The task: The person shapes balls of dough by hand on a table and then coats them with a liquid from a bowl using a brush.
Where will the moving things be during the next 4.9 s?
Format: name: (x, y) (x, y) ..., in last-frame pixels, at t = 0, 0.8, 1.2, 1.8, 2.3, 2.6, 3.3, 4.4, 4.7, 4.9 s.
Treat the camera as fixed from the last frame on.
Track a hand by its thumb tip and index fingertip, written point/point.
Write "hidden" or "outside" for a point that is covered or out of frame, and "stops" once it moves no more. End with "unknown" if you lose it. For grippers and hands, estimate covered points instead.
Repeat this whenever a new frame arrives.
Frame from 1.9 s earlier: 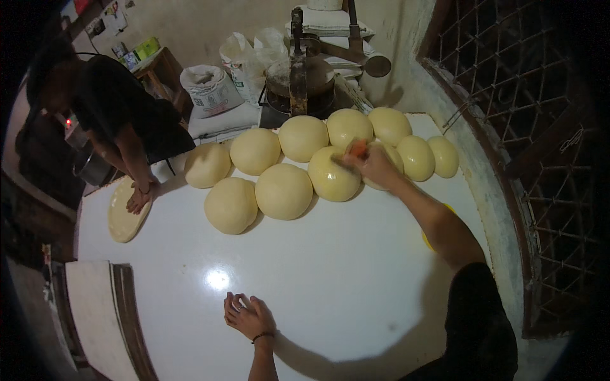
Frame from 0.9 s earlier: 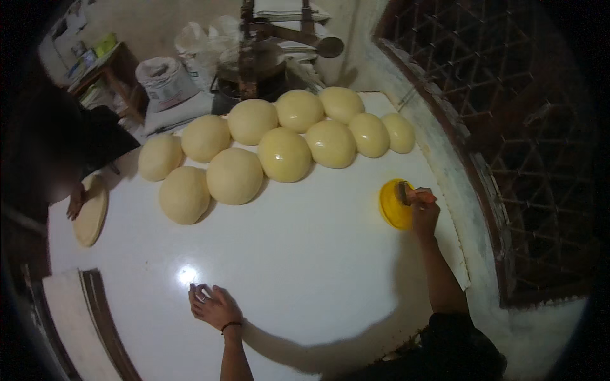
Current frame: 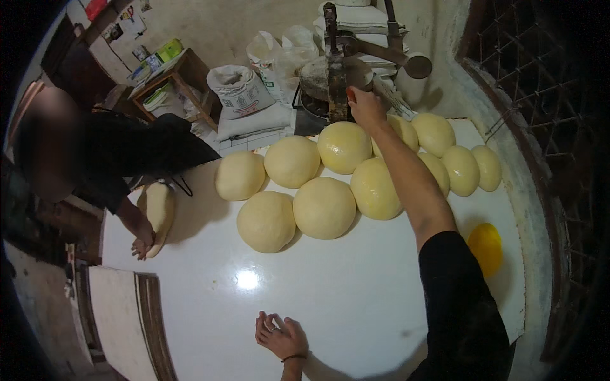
pastry brush with orange handle: (351, 97) (301, 146) (290, 110) (334, 135) (216, 176) (208, 172) (259, 205) (307, 179) (359, 164) (327, 231)
left hand: (286, 322)/(273, 320) (288, 322)/(273, 318) (297, 325)/(280, 318) (232, 316)/(221, 310) (231, 317)/(220, 310) (230, 316)/(220, 309) (230, 315)/(219, 307) (313, 359)/(295, 347) (310, 357)/(295, 347) (305, 360)/(289, 350)
right hand: (341, 108)/(350, 103) (298, 136)/(299, 135) (284, 124)/(286, 117) (316, 146)/(318, 146) (219, 158)/(223, 157) (212, 167)/(211, 162) (262, 203)/(263, 197) (304, 192)/(306, 189) (345, 182)/(350, 181) (335, 226)/(337, 224)

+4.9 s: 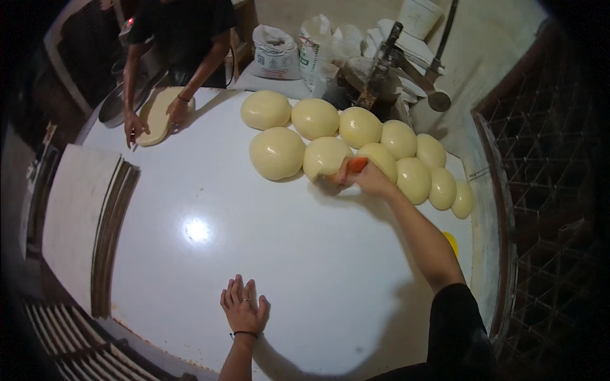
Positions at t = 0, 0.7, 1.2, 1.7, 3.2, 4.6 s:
pastry brush with orange handle: (343, 173) (368, 190) (356, 151) (454, 178) (432, 155) (452, 191)
left hand: (265, 298)/(254, 282) (259, 301)/(247, 285) (260, 299)/(249, 285) (260, 298)/(248, 283) (266, 300)/(254, 283) (210, 304)/(203, 299)
right hand: (352, 172)/(354, 172) (371, 182)/(372, 181) (355, 150)/(354, 148) (456, 174)/(457, 174) (417, 150)/(417, 152) (458, 193)/(458, 195)

